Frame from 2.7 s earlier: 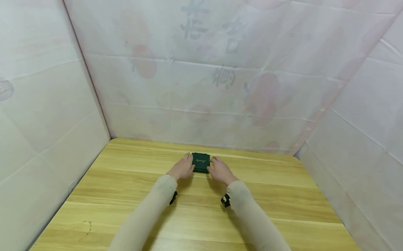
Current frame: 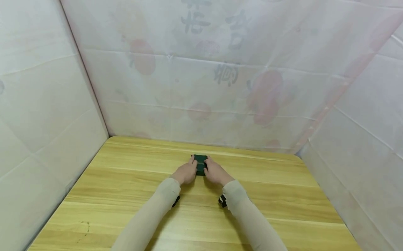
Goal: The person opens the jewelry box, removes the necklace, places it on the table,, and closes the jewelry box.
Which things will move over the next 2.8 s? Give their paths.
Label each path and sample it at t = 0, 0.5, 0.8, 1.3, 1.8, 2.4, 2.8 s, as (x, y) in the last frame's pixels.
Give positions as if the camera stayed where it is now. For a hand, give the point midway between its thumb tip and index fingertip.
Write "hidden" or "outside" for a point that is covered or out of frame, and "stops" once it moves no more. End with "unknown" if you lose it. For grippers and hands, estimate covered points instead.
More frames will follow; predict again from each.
green jewelry box lid with gold lettering: (200, 164) (200, 166) (200, 167) (200, 170) (199, 172) (199, 175) (198, 177)
dark green jewelry box base: (200, 174) (200, 176) (200, 178) (200, 181) (199, 183) (199, 186) (198, 189)
left hand: (202, 166) (203, 169) (203, 170) (202, 173) (202, 176) (201, 179) (201, 181)
right hand: (209, 165) (210, 167) (210, 169) (209, 171) (209, 174) (209, 177) (208, 179)

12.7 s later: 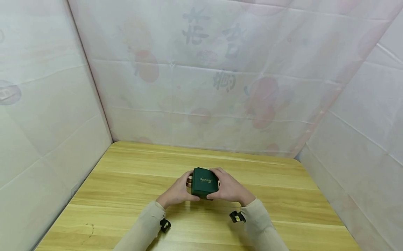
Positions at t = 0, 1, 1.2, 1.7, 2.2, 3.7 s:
green jewelry box lid with gold lettering: (205, 181) (212, 181) (214, 181) (217, 183) (222, 184) (235, 195)
dark green jewelry box base: (200, 195) (197, 184) (197, 184) (197, 183) (197, 184) (190, 187)
left hand: (204, 185) (201, 183) (201, 183) (199, 183) (198, 184) (191, 186)
right hand: (213, 183) (220, 183) (222, 183) (225, 185) (230, 186) (243, 197)

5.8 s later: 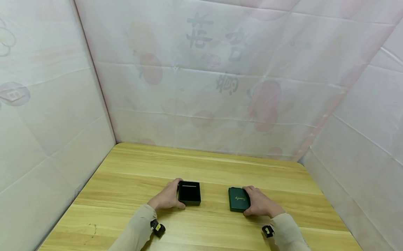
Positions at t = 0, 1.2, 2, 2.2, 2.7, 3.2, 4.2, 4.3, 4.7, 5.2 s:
right hand: (249, 201) (241, 194) (218, 190) (212, 191) (201, 189) (198, 191) (198, 194) stops

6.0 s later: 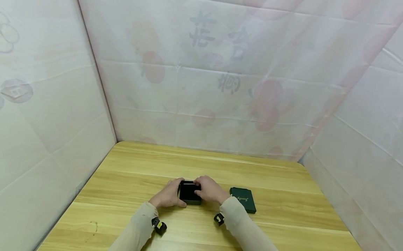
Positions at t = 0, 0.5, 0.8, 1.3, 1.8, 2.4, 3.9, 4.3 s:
right hand: (199, 189) (199, 188) (198, 187) (199, 186) (199, 186) (198, 187) (200, 182) (201, 180)

